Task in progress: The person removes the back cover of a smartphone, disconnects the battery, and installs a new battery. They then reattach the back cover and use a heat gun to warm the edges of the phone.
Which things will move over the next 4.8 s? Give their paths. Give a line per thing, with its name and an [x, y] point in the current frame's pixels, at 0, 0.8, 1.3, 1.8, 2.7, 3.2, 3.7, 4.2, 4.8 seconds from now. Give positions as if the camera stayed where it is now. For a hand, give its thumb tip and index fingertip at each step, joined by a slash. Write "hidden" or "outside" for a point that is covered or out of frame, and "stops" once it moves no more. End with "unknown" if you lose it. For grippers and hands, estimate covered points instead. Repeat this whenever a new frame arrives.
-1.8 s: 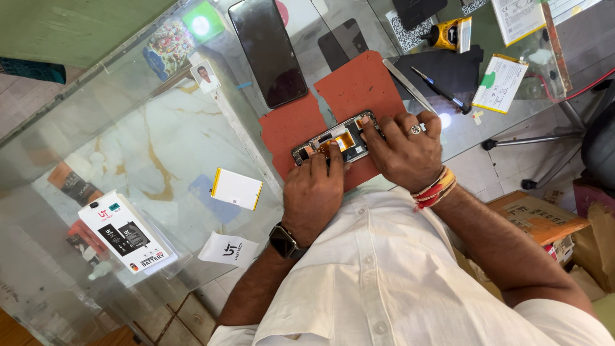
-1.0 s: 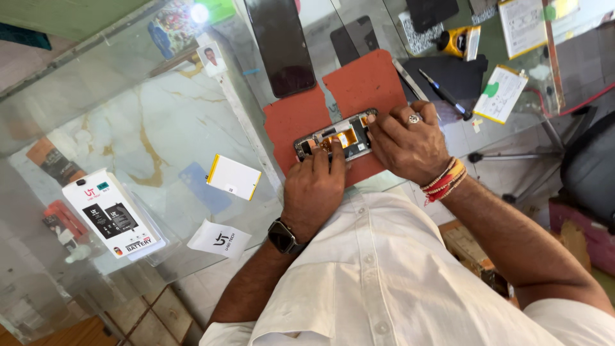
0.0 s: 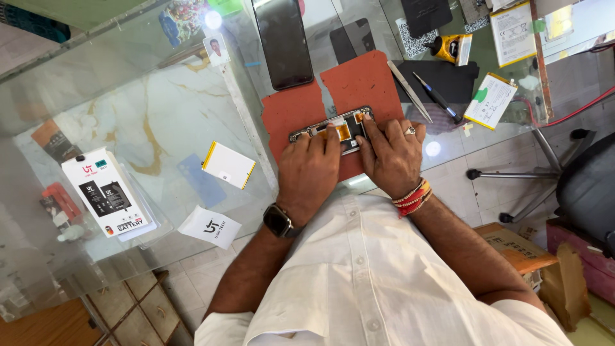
left hand: [341, 148]/[330, 128] [357, 124]/[355, 117] stops

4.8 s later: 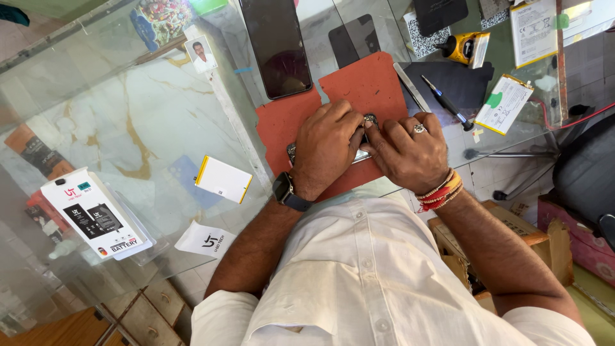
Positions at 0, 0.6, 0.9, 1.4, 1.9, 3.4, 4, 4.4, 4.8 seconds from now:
left hand: [363, 128]/[358, 124] [363, 128]/[359, 124] [363, 128]/[361, 121] [353, 139]/[353, 137] [347, 154]/[348, 146] [362, 170]/[359, 143] [350, 165]/[345, 148] [306, 173]/[302, 162] [316, 160]/[304, 141]
right hand: [363, 145]/[369, 123] [370, 134]/[369, 122] [371, 135]/[367, 122] [377, 138]/[368, 122] [377, 131]/[371, 121] [379, 128]/[372, 118] [383, 126]/[373, 116] [388, 119]/[374, 114] [388, 118]/[372, 111]

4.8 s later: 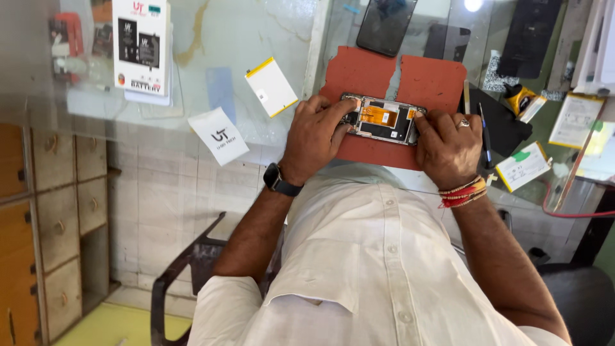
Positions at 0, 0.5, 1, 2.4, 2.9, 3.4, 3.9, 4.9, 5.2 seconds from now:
left hand: [350, 128]/[354, 103] [350, 127]/[354, 97] [349, 122]/[356, 100] [377, 116]/[376, 103] [379, 117]/[377, 108] [379, 116]/[377, 110] [373, 114]/[372, 107] [368, 112]/[372, 105] [366, 110]/[370, 100]
right hand: [426, 131]/[418, 116] [424, 129]/[418, 114] [430, 128]/[421, 115] [411, 134]/[396, 123] [410, 132]/[392, 121] [404, 128]/[386, 117] [400, 122]/[382, 116] [396, 127]/[374, 115] [394, 127]/[374, 116]

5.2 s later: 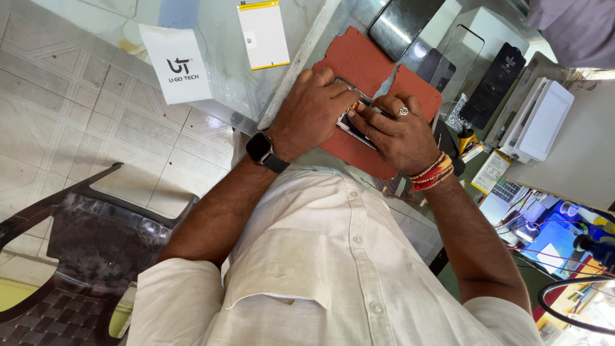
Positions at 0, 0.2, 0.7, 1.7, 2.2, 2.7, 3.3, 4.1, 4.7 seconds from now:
left hand: [347, 104]/[354, 96] [347, 104]/[353, 97] [349, 102]/[349, 101] [347, 96]/[354, 87] [347, 96]/[352, 89] [344, 97]/[352, 88] [342, 94]/[350, 89] [353, 104]/[358, 81] [351, 103]/[355, 83]
right hand: [365, 130]/[351, 113] [365, 130]/[352, 113] [363, 131]/[350, 110] [367, 131]/[348, 107] [367, 128]/[350, 109] [367, 128]/[348, 107] [364, 131]/[347, 106] [388, 124]/[368, 105] [372, 120]/[356, 107]

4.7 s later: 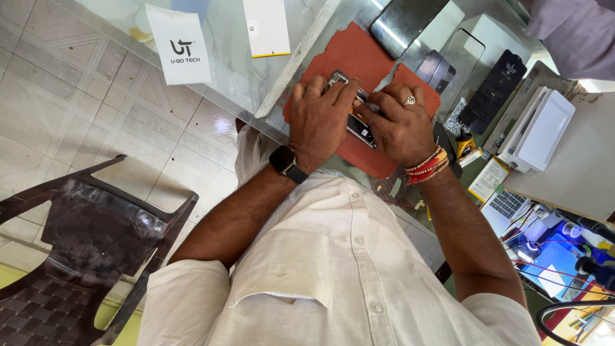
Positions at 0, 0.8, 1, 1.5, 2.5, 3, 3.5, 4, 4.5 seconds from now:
white phone battery with yellow edges and UT logo: [266, 26] [266, 26] [266, 26] [266, 26] [273, 24] [264, 14] [440, 125] [394, 183] [390, 184]
left hand: [350, 100]/[355, 80] [347, 100]/[355, 79] [347, 100]/[355, 79] [347, 99]/[355, 77] [349, 107]/[353, 90] [347, 111]/[351, 97] [344, 111]/[351, 101] [340, 111]/[347, 101] [351, 116]/[346, 104]
right hand: [371, 118]/[354, 104] [368, 113]/[355, 102] [368, 111]/[356, 101] [367, 113]/[353, 99] [269, 52]/[310, 26] [274, 34]/outside [442, 130]/[445, 128] [392, 196]/[395, 191] [372, 198]/[395, 183]

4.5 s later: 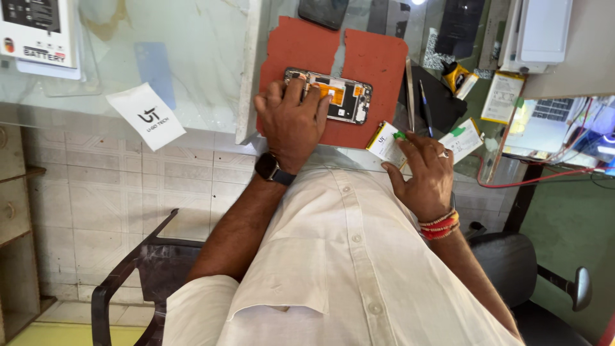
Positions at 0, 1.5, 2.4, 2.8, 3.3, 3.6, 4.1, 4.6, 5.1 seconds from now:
white phone battery with yellow edges and UT logo: [393, 147] [333, 94] [332, 95] [334, 96] [336, 96] [336, 96] [334, 94] [332, 97] [337, 95]
left hand: [327, 99]/[317, 90] [303, 100]/[301, 68] [319, 102]/[305, 70] [319, 101]/[309, 73] [325, 116]/[324, 95] [326, 119]/[324, 97] [335, 118]/[327, 91] stops
right hand: [385, 166]/[401, 143] [346, 118]/[342, 101] [344, 121]/[337, 100] [334, 123]/[337, 99] [334, 126]/[340, 107] [332, 130]/[341, 111] [346, 103]/[335, 90] [341, 89]/[325, 76] [357, 94]/[361, 67]

